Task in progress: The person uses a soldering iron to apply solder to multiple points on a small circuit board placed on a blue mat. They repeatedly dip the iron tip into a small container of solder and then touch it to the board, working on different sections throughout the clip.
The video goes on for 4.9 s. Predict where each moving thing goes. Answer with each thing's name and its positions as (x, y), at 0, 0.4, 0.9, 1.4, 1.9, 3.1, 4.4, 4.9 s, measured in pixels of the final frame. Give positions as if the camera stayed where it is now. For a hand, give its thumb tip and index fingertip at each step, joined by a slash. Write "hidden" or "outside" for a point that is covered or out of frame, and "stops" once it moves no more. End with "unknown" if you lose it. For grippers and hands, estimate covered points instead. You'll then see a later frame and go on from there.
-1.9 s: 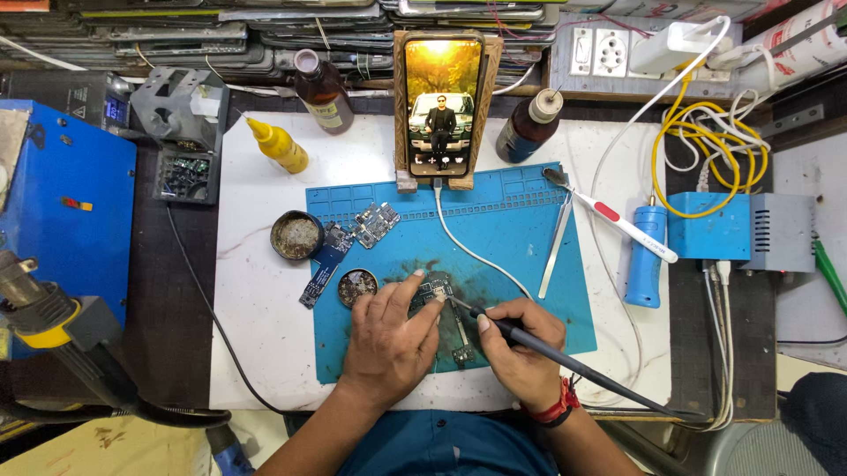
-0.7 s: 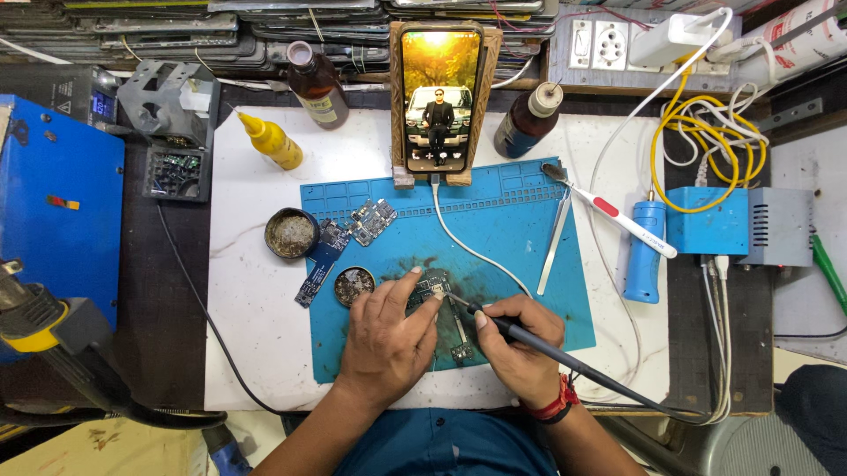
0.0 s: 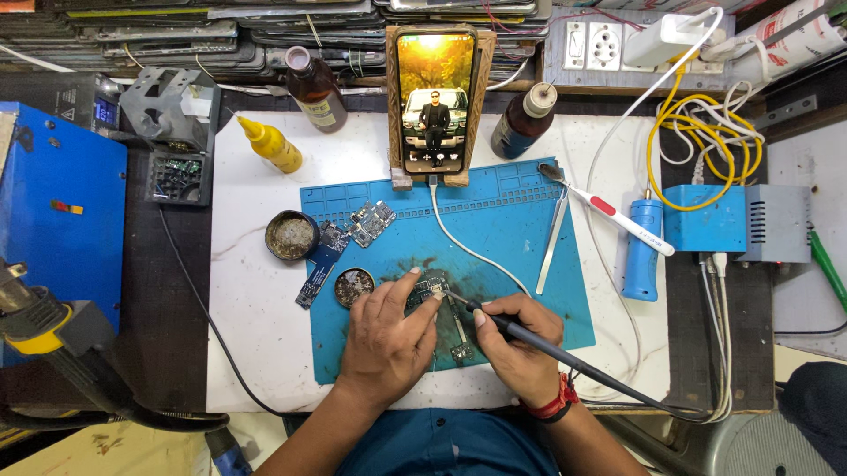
black soldering iron: (523, 336) (522, 335) (521, 336) (525, 335) (533, 335) (550, 333) (525, 334) (518, 333)
phone circuit board with long narrow arm: (439, 299) (440, 299) (439, 298) (443, 296) (447, 294) (454, 295) (426, 286) (430, 281)
left hand: (433, 322)/(436, 296) (433, 323)/(435, 296) (433, 324)/(434, 295) (434, 322)/(437, 293) (436, 319)/(441, 293) (445, 323)/(447, 296) (409, 326)/(420, 304) (412, 327)/(428, 304)
right hand: (479, 314)/(486, 311) (479, 312)/(486, 310) (478, 313)/(485, 311) (479, 312)/(487, 307) (483, 310)/(492, 307) (499, 304)/(502, 300) (484, 312)/(492, 304) (474, 307)/(481, 302)

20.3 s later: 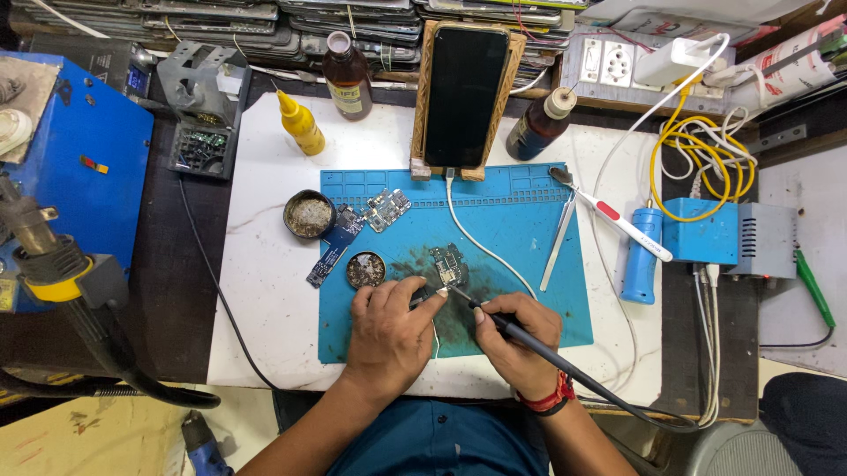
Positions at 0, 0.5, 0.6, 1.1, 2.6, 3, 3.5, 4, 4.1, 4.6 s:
black soldering iron: (519, 335) (519, 334) (519, 334) (518, 335) (517, 334) (517, 334) (539, 331) (545, 401) (547, 403) (556, 400)
phone circuit board with long narrow arm: (445, 272) (445, 272) (445, 272) (444, 273) (444, 273) (443, 273) (446, 275) (452, 279) (455, 274) (439, 293)
left hand: (428, 317)/(441, 293) (428, 317)/(442, 293) (428, 317)/(442, 293) (427, 318)/(441, 294) (427, 317)/(442, 293) (427, 318)/(442, 294) (427, 318)/(432, 297) (466, 305)/(447, 262) (479, 303)/(451, 257) (436, 323)/(440, 293)
right hand: (479, 311)/(487, 306) (479, 310)/(487, 307) (479, 311)/(487, 307) (478, 312)/(486, 307) (477, 312)/(485, 306) (478, 312)/(485, 305) (501, 305)/(506, 301) (510, 365)/(518, 356) (512, 372)/(520, 363) (526, 361)/(531, 352)

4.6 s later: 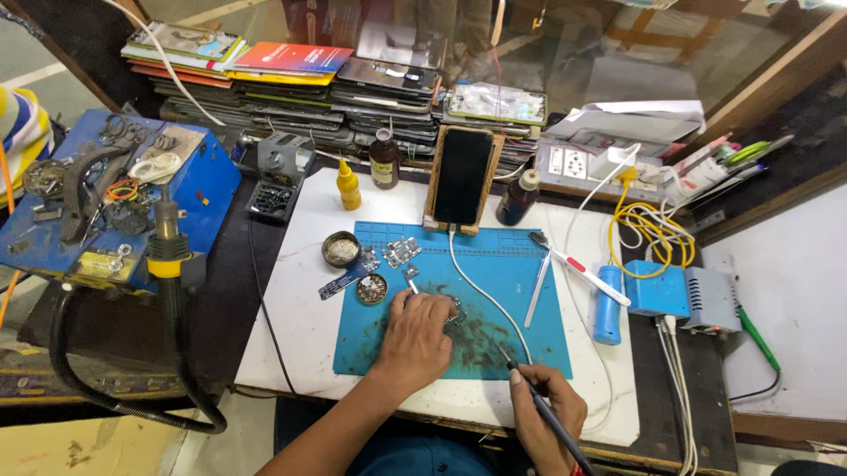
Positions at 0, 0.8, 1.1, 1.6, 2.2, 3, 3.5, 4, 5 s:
black soldering iron: (543, 409) (510, 361) (503, 362) stops
right hand: (517, 372)/(522, 367) (479, 337)/(484, 335) stops

